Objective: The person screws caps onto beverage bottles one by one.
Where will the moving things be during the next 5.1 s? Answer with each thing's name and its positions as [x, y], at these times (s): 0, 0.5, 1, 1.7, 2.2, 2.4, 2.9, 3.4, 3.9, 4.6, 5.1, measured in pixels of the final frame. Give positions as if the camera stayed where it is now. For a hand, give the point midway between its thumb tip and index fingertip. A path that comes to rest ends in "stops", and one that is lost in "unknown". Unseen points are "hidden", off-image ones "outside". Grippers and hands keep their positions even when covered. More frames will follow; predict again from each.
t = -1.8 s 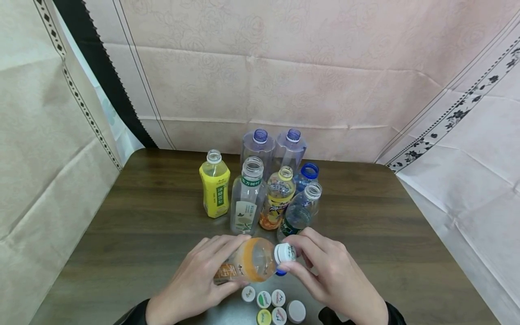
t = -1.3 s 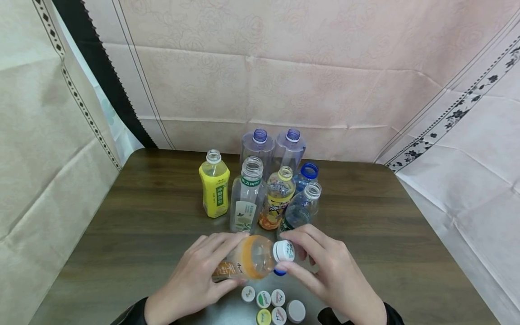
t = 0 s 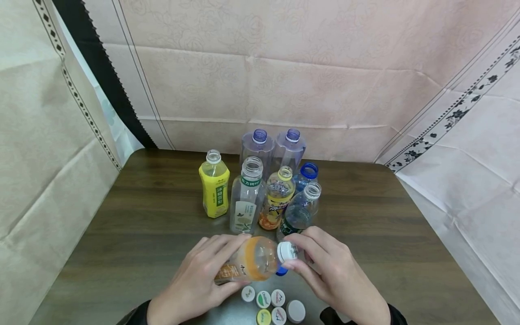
clear bottle with orange label: [245, 260] [248, 262] [245, 260] [243, 261] [244, 264] [245, 266] [242, 264] [207, 247] [170, 230] [160, 227] [159, 226]
white cap with green characters: [287, 252] [292, 254] [287, 252] [285, 254] [286, 256] [287, 255] [282, 253] [212, 213] [158, 197] [148, 196] [148, 197]
left hand: [248, 260] [252, 261] [248, 260] [247, 260] [250, 261] [251, 263] [247, 262] [210, 238] [171, 222] [156, 218] [181, 224]

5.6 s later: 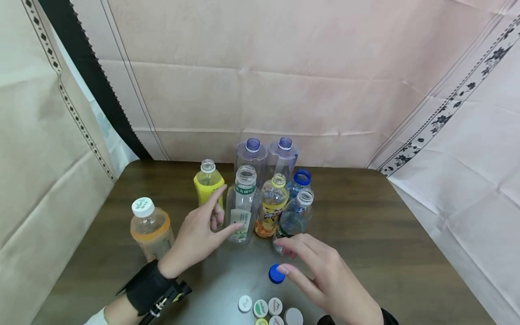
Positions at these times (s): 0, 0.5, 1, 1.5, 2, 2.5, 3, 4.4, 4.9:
clear square tea bottle with green collar: [242, 207] [242, 207] [245, 212] [244, 213] [244, 216] [234, 222] [230, 227] [231, 236] [231, 237]
large plain white cap: [293, 317] [293, 317] [293, 317] [293, 317] [293, 317] [293, 317] [293, 317] [293, 308] [289, 255]
left hand: [232, 204] [236, 201] [236, 208] [236, 205] [239, 213] [232, 222] [227, 219] [227, 229] [227, 228]
right hand: [276, 255] [275, 257] [273, 259] [274, 260] [275, 259] [271, 263] [279, 288] [285, 314] [283, 260]

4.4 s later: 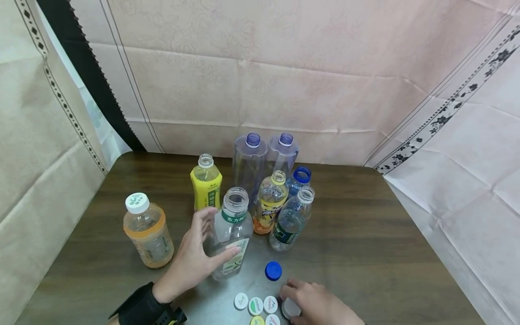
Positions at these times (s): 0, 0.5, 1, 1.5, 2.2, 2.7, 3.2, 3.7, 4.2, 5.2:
clear square tea bottle with green collar: [230, 236] [230, 237] [227, 239] [229, 241] [231, 239] [231, 242] [230, 243] stops
large plain white cap: [290, 308] [289, 257] [282, 238] [278, 224] [282, 224] [285, 228] [283, 231] [283, 233] stops
left hand: [225, 227] [225, 226] [223, 228] [229, 232] [232, 239] [236, 239] [236, 241] [237, 244] stops
right hand: [281, 313] [282, 260] [276, 240] [271, 227] [277, 222] [279, 230] [275, 233] [274, 232] [278, 230] [277, 237]

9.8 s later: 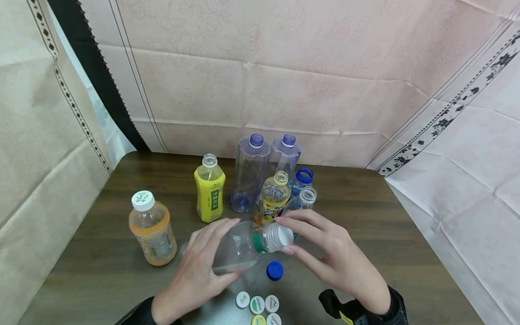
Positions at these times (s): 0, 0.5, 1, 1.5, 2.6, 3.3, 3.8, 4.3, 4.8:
clear square tea bottle with green collar: [233, 246] [235, 249] [233, 247] [234, 248] [235, 249] [234, 251] [235, 253] [238, 253] [212, 242]
large plain white cap: [283, 237] [285, 239] [282, 236] [284, 238] [285, 238] [284, 241] [283, 243] [278, 238] [222, 208]
left hand: [241, 246] [242, 250] [240, 246] [241, 247] [243, 248] [243, 249] [244, 251] [244, 251] [212, 233]
right hand: [279, 236] [281, 240] [280, 241] [280, 242] [279, 240] [278, 242] [276, 243] [273, 239] [303, 216]

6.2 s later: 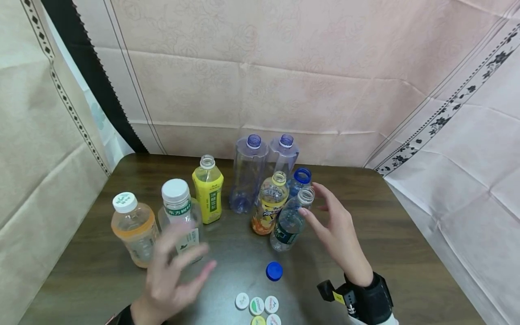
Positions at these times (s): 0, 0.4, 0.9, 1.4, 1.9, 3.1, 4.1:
clear water bottle with dark green label: [291, 220] [290, 223] [279, 247] [250, 276] [240, 272] [224, 270] [231, 268]
small white cap with green logo: [257, 305] [257, 305] [257, 305] [257, 305] [257, 305] [255, 303] [289, 236]
left hand: [207, 256] [223, 291] [235, 274] [243, 265] [246, 266] [235, 261] [239, 261]
right hand: [305, 198] [301, 199] [299, 216] [268, 246] [263, 249] [247, 307] [285, 237]

